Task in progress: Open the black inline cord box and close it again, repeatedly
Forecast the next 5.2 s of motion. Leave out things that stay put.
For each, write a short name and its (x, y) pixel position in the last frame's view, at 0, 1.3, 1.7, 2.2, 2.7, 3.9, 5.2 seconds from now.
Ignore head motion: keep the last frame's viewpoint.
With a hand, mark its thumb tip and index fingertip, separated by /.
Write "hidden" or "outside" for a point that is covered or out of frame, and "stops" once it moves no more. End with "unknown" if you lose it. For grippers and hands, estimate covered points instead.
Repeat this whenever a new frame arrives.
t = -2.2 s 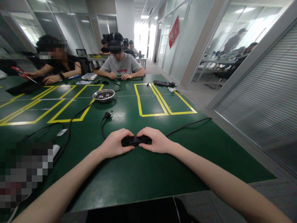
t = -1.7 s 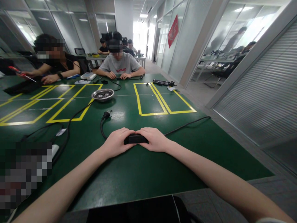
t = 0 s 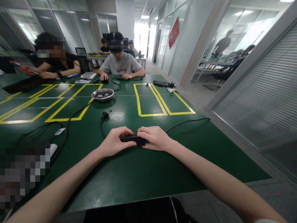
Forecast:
black box lid: (135, 139) (175, 105) (174, 109) (176, 110) (178, 110) (178, 108) (132, 131)
black box base shell: (138, 143) (175, 109) (173, 111) (175, 112) (176, 112) (175, 113) (137, 154)
black power cord with inline circuit board: (136, 141) (176, 107) (175, 110) (177, 111) (178, 111) (181, 111) (146, 134)
left hand: (137, 142)/(133, 138) (135, 145)/(139, 140) (134, 145)/(137, 142) (134, 145)/(138, 142) (135, 145)/(137, 142) (134, 146)/(138, 143) (135, 148)/(138, 133)
right hand: (138, 145)/(136, 138) (173, 108)/(176, 104) (172, 112)/(174, 107) (174, 112)/(178, 108) (176, 113)/(180, 108) (177, 112)/(181, 109) (150, 137)/(148, 131)

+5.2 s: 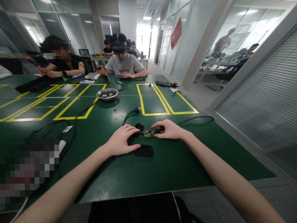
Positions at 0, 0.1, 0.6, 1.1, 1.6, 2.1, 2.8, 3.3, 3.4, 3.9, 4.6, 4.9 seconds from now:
black box base shell: (144, 151) (144, 151) (144, 151) (144, 151) (144, 151) (144, 151) (138, 144) stops
black power cord with inline circuit board: (149, 133) (149, 132) (138, 140) (139, 137) (138, 136) (140, 145) (138, 140) (137, 141) (138, 141) stops
left hand: (139, 146)/(141, 131) (139, 146)/(141, 131) (137, 146)/(140, 135) (135, 142)/(139, 136) (131, 133)/(128, 134) (134, 137)/(123, 144) (132, 134)/(123, 143) (133, 133)/(125, 143) (133, 132)/(125, 142) (135, 132)/(130, 140) stops
right hand: (153, 136)/(151, 130) (154, 133)/(153, 131) (145, 139)/(143, 138) (145, 137)/(144, 137) (144, 135)/(144, 136) (145, 141)/(146, 143) (143, 139)/(143, 139) (142, 138)/(143, 140) (143, 135)/(143, 139) (144, 134)/(138, 134) (143, 134)/(140, 134) (142, 134)/(138, 132)

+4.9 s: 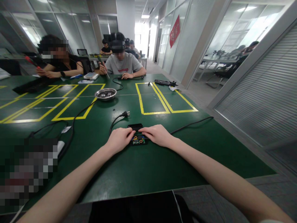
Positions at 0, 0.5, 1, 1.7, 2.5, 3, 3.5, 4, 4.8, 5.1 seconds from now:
black box lid: (135, 126) (136, 126) (135, 127) (136, 131) (139, 136) (139, 136) (140, 134) (140, 132) (139, 133) (138, 136)
left hand: (133, 132)/(130, 138) (132, 130)/(128, 138) (130, 128)/(127, 130) (133, 133)/(135, 130) (137, 146)/(133, 139) (137, 145)/(135, 139) (137, 140)/(137, 136) stops
right hand: (142, 133)/(137, 132) (143, 130)/(140, 126) (143, 129)/(140, 122) (144, 132)/(143, 128) (144, 143)/(144, 136) (144, 143)/(143, 137) (143, 146)/(140, 134) (141, 141)/(139, 133) (144, 141)/(138, 134) (141, 143)/(136, 134)

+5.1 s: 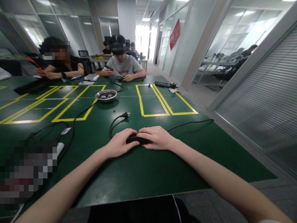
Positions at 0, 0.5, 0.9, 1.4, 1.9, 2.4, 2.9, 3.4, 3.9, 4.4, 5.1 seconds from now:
black box lid: (138, 139) (140, 135) (140, 135) (165, 108) (180, 109) (183, 109) (184, 107) (183, 108) (181, 108) stops
black box base shell: (139, 143) (139, 139) (140, 140) (163, 111) (179, 111) (181, 111) (179, 110) (179, 111) (178, 112) (176, 111) (176, 111)
black power cord with inline circuit board: (138, 141) (139, 137) (140, 137) (165, 109) (180, 110) (183, 110) (182, 109) (182, 110) (181, 110) stops
left hand: (139, 142)/(138, 137) (138, 141)/(136, 136) (138, 140)/(136, 135) (135, 137)/(139, 128) (137, 140)/(139, 137) (137, 142)/(141, 135) (138, 144)/(143, 138) (138, 144)/(143, 138) (139, 145)/(143, 140) (139, 145)/(142, 142) (139, 145)/(141, 143)
right hand: (141, 145)/(136, 136) (140, 142)/(139, 135) (140, 144)/(134, 131) (163, 112)/(163, 106) (176, 112)/(181, 108) (179, 111)/(183, 108) (181, 110)/(183, 107) (180, 110)/(185, 107) (177, 111)/(181, 108) (175, 111)/(178, 110) (175, 111)/(177, 110)

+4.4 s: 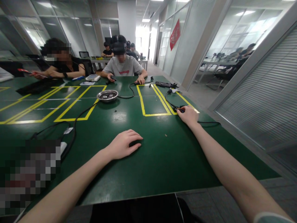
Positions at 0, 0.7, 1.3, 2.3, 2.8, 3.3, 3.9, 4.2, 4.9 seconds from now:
black box lid: (181, 108) (181, 108) (181, 108) (178, 109) (145, 127) (135, 145) (138, 131) stops
black box base shell: (177, 111) (177, 111) (177, 111) (174, 113) (149, 136) (141, 150) stops
black power cord with inline circuit board: (181, 110) (180, 109) (180, 109) (182, 111) (153, 128) (141, 146) (142, 138) (143, 139) (140, 139)
left hand: (140, 145)/(144, 142) (140, 144)/(143, 143) (141, 144)/(143, 144) (141, 145)/(142, 144) (140, 142)/(144, 135) (141, 159)/(135, 147) (138, 150)/(138, 135) (136, 155)/(138, 135) (138, 151)/(135, 139)
right hand: (176, 110)/(179, 110) (176, 111)/(178, 110) (176, 111)/(180, 112) (177, 112)/(181, 110) (151, 134)/(149, 129) (141, 152)/(138, 145) (142, 141)/(139, 137) (144, 138)/(143, 137) (142, 139)/(140, 138)

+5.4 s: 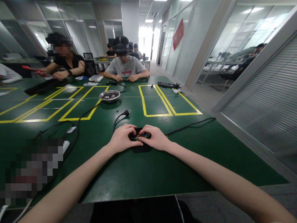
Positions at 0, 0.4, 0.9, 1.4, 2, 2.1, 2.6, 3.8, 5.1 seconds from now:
black box base shell: (142, 149) (142, 149) (142, 149) (142, 149) (142, 147) (141, 146) (142, 147) (140, 139) (140, 143)
black power cord with inline circuit board: (139, 138) (141, 139) (140, 133) (141, 141) (142, 144) (141, 143) (142, 143) (140, 136) (140, 140)
left hand: (142, 144)/(134, 137) (133, 139)/(130, 139) (133, 132)/(133, 134) (130, 131)/(121, 139) (134, 137)/(123, 144) (133, 136)/(123, 143) (135, 136)/(125, 144) (137, 144)/(137, 131) (139, 143)/(140, 138)
right hand: (139, 138)/(139, 137) (139, 144)/(138, 135) (142, 132)/(142, 127) (149, 130)/(158, 137) (149, 134)/(158, 140) (150, 135)/(157, 140) (150, 137)/(152, 143) (146, 129)/(143, 125) (144, 145)/(140, 138)

